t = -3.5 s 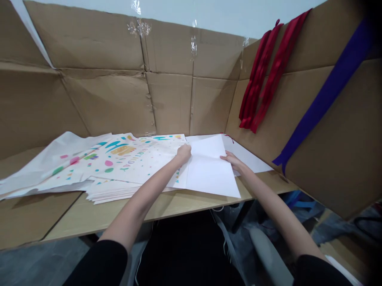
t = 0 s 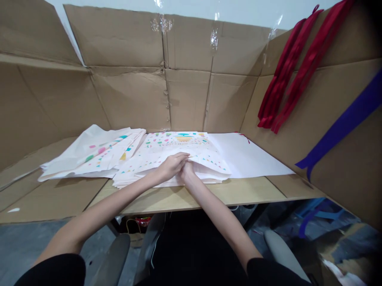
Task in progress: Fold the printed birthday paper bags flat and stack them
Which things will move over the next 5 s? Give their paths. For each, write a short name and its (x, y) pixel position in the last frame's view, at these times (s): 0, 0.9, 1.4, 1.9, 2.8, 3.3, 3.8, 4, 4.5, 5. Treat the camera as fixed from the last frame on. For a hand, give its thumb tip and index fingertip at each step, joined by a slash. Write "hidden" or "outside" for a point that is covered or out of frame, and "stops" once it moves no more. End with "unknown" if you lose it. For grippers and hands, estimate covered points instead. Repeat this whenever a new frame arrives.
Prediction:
printed birthday paper bag: (178, 152) (181, 152) (181, 154) (179, 154) (176, 154) (176, 155) (172, 155) stops
left hand: (185, 160)/(191, 159) (153, 169)/(155, 160) (138, 170)/(138, 161) (132, 173)/(133, 163) (132, 174)/(132, 162) (131, 174)/(132, 163) (128, 172)/(126, 163) (124, 172)/(123, 162) (135, 169)/(135, 167) (138, 172)/(135, 169)

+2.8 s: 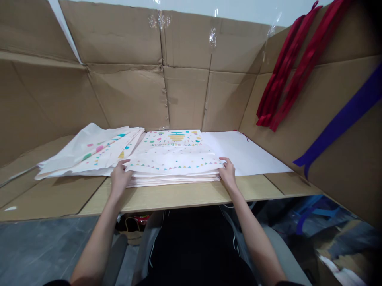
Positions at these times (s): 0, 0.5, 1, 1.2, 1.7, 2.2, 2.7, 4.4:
printed birthday paper bag: (174, 152) (174, 152) (170, 153) (169, 153) (170, 154) (169, 154) stops
left hand: (130, 172)/(130, 160) (129, 172)/(130, 161) (126, 170)/(124, 161) (122, 170)/(121, 160) (133, 167)/(133, 165) (136, 170)/(133, 168) (131, 171)/(131, 169) unknown
right hand: (220, 167)/(219, 159) (219, 168)/(218, 159) (217, 169)/(212, 159) (212, 170)/(208, 161) (207, 163)/(207, 159) (204, 169)/(205, 161) (202, 170)/(203, 161) (208, 167)/(204, 162)

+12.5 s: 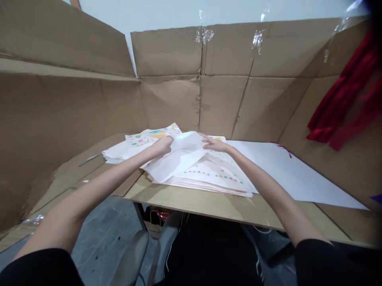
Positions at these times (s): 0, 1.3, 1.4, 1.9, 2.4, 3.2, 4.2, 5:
left hand: (168, 148)/(174, 143) (220, 164)/(213, 162) (220, 165)/(213, 162) (220, 165)/(213, 162) (221, 165)/(214, 163) (221, 165)/(215, 162) (218, 164)/(212, 165) (218, 165)/(212, 164)
right hand: (203, 148)/(197, 135) (271, 184)/(262, 179) (270, 184)/(263, 181) (269, 184)/(265, 183) (258, 186)/(246, 184) (258, 187)/(249, 181) (257, 190)/(251, 182) (257, 193)/(252, 184)

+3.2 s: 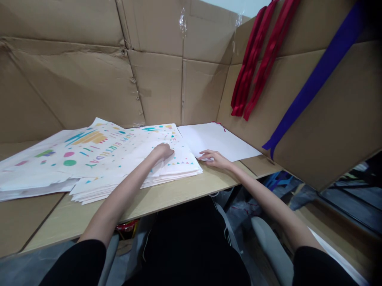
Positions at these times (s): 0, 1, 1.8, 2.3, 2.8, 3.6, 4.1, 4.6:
printed birthday paper bag: (109, 152) (109, 153) (108, 153) (109, 153) (106, 152) (106, 150) (102, 152) (94, 151)
plain white paper sheet: (217, 142) (218, 143) (219, 143) (219, 142) (219, 143) (220, 152) (203, 155) (189, 157)
left hand: (173, 153)/(167, 152) (170, 153)/(165, 155) (170, 154)/(165, 154) (168, 154)/(164, 154) (161, 146)/(160, 145) (149, 136)/(152, 128) (149, 139)/(156, 132) (150, 142)/(158, 136)
right hand: (206, 162)/(198, 160) (205, 165)/(201, 160) (206, 168)/(202, 162) (209, 161)/(206, 161) (225, 151)/(223, 152) (202, 152)/(200, 152) (160, 153)/(160, 153) (156, 146)/(157, 148)

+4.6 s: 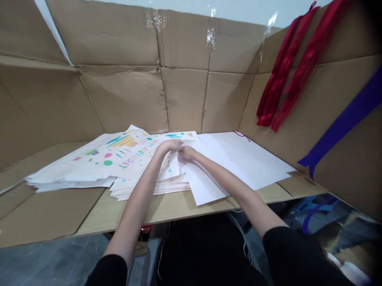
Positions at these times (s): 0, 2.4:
left hand: (177, 149)/(183, 143) (193, 155)/(189, 154)

